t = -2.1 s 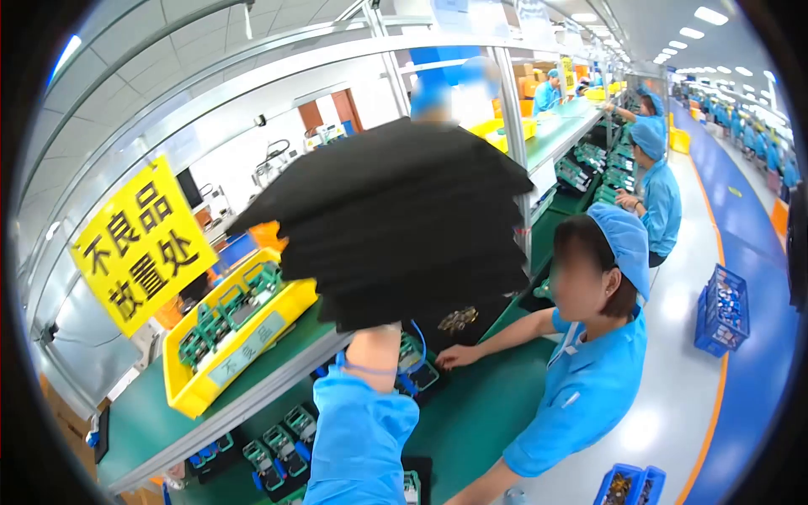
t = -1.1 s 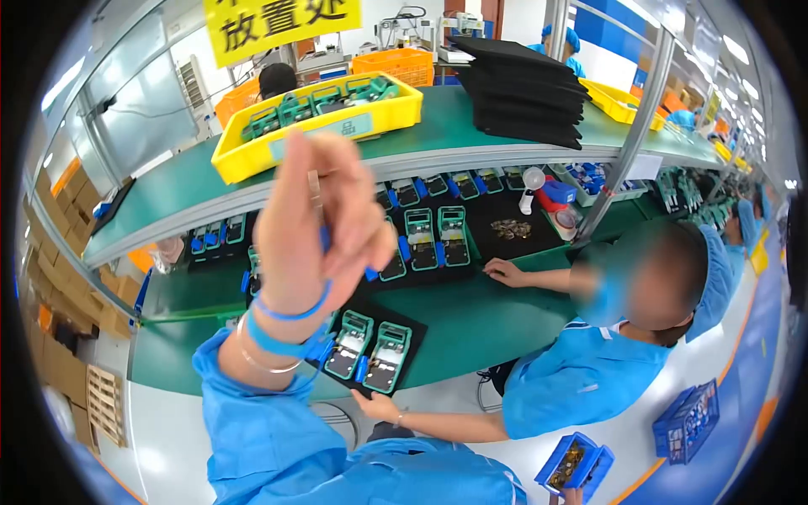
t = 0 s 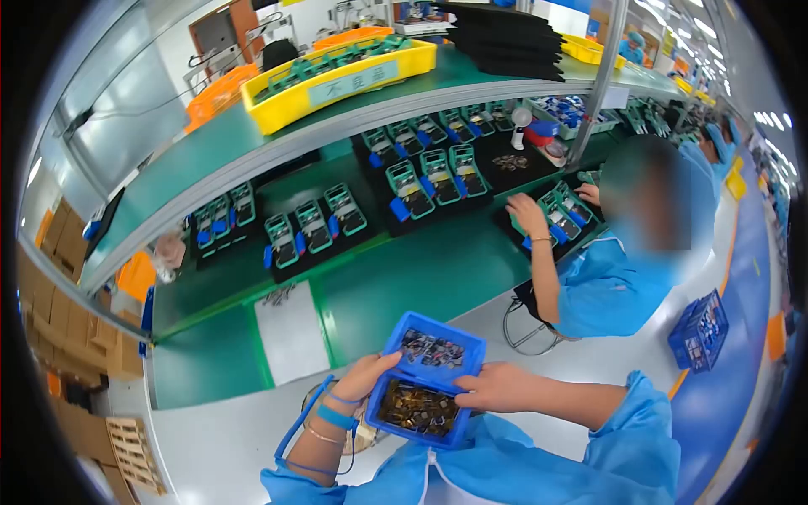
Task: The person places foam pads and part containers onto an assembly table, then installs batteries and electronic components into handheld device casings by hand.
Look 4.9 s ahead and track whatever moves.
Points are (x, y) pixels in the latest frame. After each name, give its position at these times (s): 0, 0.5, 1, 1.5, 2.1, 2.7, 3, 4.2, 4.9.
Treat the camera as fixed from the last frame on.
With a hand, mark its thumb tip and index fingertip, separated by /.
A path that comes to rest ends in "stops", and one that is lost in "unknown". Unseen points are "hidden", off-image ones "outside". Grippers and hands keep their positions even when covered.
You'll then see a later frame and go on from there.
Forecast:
small blue bin of brass-coloured parts: (418, 409) (463, 168) (490, 133) (486, 144) (458, 120) hidden hidden hidden hidden
small blue bin of silver parts: (434, 350) (350, 240) (329, 288) (332, 268) (365, 249) (326, 178) (326, 174) (325, 160) hidden
left hand: (398, 350)/(411, 362) (326, 265)/(341, 267) (321, 325)/(329, 328) (320, 309)/(336, 305) (348, 282)/(354, 288) (296, 372)/(317, 375) (313, 407)/(331, 407) (229, 338)/(243, 350) (285, 409)/(287, 416)
right hand: (476, 408)/(467, 403) (496, 221)/(495, 213) (488, 160)/(496, 163) (495, 159)/(498, 150) (393, 254)/(404, 255) (337, 166)/(341, 171) (346, 166)/(349, 167) (344, 323)/(342, 321) (321, 378)/(320, 372)

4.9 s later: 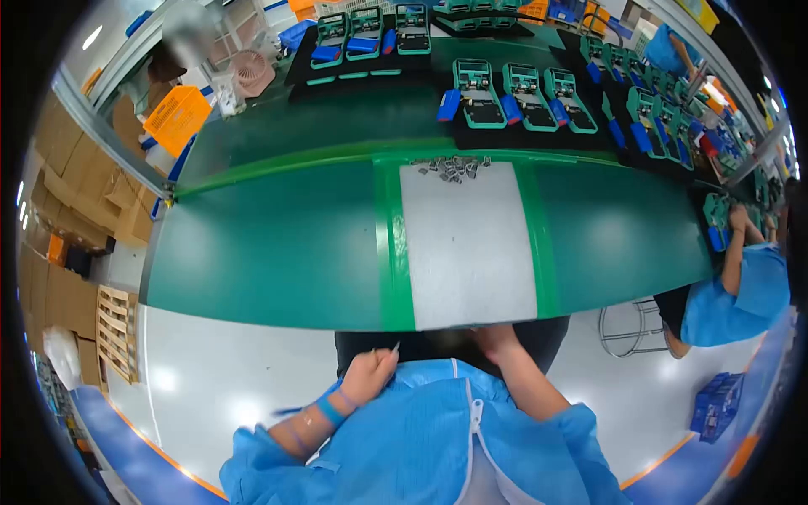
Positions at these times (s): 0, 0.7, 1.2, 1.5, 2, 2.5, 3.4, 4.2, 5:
black foam pad with three green casings: (526, 101) (526, 101) (526, 101) (526, 101) (526, 101) (526, 101) (545, 142) (618, 232) (665, 218)
left hand: (395, 361)/(391, 371) (383, 332)/(389, 359) (366, 327)/(374, 353) (366, 323)/(374, 348) (339, 390)/(331, 407) (434, 110)/(438, 119) (454, 123)/(453, 114) (567, 257)/(551, 228) (481, 328)/(476, 337)
right hand: (466, 319)/(467, 308) (504, 311)/(497, 323) (506, 313)/(497, 325) (506, 313)/(498, 325) (527, 363)/(506, 364) (608, 138)/(609, 137) (620, 172)/(614, 183) (674, 271)/(676, 264) (607, 263)/(622, 226)

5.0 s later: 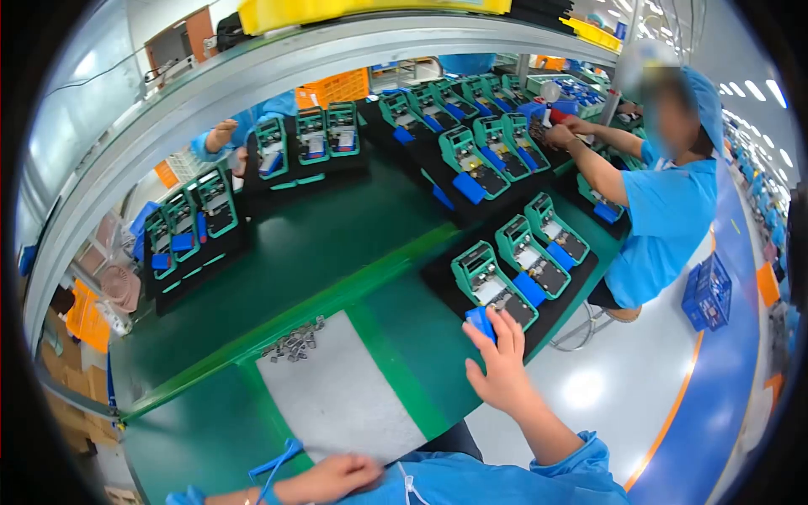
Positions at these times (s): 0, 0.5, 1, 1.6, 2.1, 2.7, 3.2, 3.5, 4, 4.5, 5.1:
black foam pad with three green casings: (526, 266) (520, 243) stops
black foam pad with three green casings: (307, 139) (307, 139) (307, 139) (307, 139) (306, 163) (313, 158) (317, 165) (317, 184) (303, 244) stops
black foam pad with three green casings: (307, 181) (307, 181) (307, 181) (307, 181) (309, 190) (317, 190) (322, 201) (334, 238) (336, 312) (330, 311) (330, 312)
blue battery pack with white label: (270, 163) (270, 163) (270, 163) (270, 163) (270, 171) (273, 169) (279, 178) (286, 213) (271, 286) (257, 281) (260, 283)
blue battery pack with white label: (316, 148) (316, 148) (316, 148) (316, 148) (317, 150) (321, 148) (329, 156) (345, 185) (338, 244) stops
blue battery pack with white label: (346, 140) (346, 140) (346, 140) (346, 140) (347, 141) (352, 141) (360, 147) (381, 174) (375, 226) stops
right hand: (472, 364)/(466, 329) (358, 430)/(341, 413) (367, 418)/(355, 402) (331, 326)/(320, 300) (364, 182)/(380, 166) (365, 165)/(388, 160) (365, 175)/(392, 164) (390, 204)/(418, 192) (406, 258)/(425, 236) (351, 294)/(361, 292) (352, 295)/(357, 291)

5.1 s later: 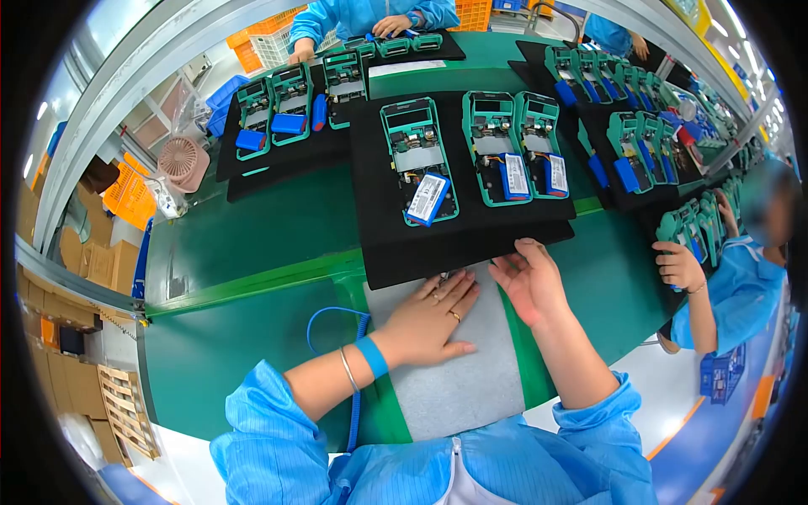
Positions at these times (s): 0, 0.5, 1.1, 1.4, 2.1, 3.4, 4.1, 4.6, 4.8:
black foam pad with three green casings: (470, 250) (496, 249) stops
blue battery pack with white label: (428, 198) (427, 199) (404, 188) (395, 188) (376, 190) stops
left hand: (472, 345)/(475, 284) (445, 272)/(451, 236) (411, 187)/(409, 163) (418, 209)/(408, 175) (452, 218)/(449, 186) (443, 204)/(442, 185) (453, 217)/(445, 186) (431, 217)/(430, 187) (429, 217)/(433, 185)
right hand: (519, 242)/(518, 239) (486, 295)/(483, 283) (489, 297)/(488, 292) (500, 307)/(486, 295) (488, 246)/(469, 233) (437, 155)/(428, 149) (435, 151)/(429, 146) (457, 173)/(463, 168) (493, 287)/(489, 280)

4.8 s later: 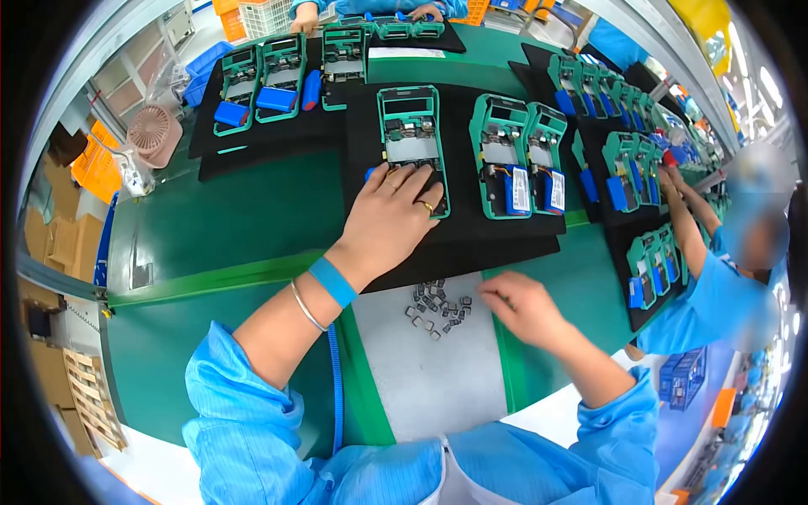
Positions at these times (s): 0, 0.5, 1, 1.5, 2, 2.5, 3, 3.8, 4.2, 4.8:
blue battery pack with white label: (518, 189) (524, 191) (469, 177) hidden hidden hidden hidden (458, 175) stops
left hand: (430, 222)/(438, 189) (523, 212)/(540, 172) (471, 201)/(468, 164) (504, 218)/(506, 176) (491, 211)/(496, 170) (493, 212)/(495, 170) (492, 213)/(494, 171) (541, 212)/(559, 171) (554, 215)/(568, 191) (542, 219)/(546, 167)
right hand: (488, 298)/(484, 291) (486, 310)/(475, 301) (504, 318)/(493, 308) (494, 316)/(494, 311) (530, 202)/(535, 201) (509, 157)/(511, 153) (514, 141)/(512, 136) (496, 323)/(496, 316) (511, 315)/(507, 308) (565, 171)/(568, 167)

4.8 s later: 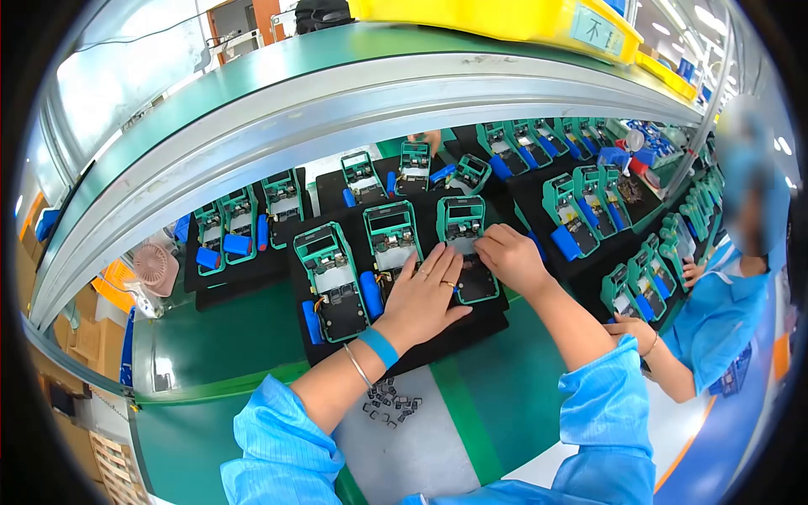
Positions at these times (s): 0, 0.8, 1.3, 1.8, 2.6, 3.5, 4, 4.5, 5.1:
black foam pad with three green casings: (395, 263) (395, 263) (395, 263) (395, 263) (397, 269) (569, 384) (618, 344) (614, 319) (572, 348)
blue battery pack with white label: (312, 322) (312, 322) (312, 322) (312, 322) (310, 322) (521, 451) (582, 394) (588, 364) (559, 387)
blue battery pack with white label: (371, 293) (371, 293) (371, 293) (371, 293) (372, 295) (567, 416) (622, 367) (621, 340) (582, 363)
blue battery pack with white label: hidden hidden hidden hidden (441, 275) (615, 389) (657, 345) (640, 323) (598, 347)
right hand: (484, 252)/(483, 248) (480, 251)/(481, 248) (480, 244)/(473, 240) (486, 252)/(494, 237) (492, 247)/(485, 259) (632, 342)/(630, 339) (539, 417)/(542, 402) (577, 377)/(572, 368) (414, 411)/(412, 404)

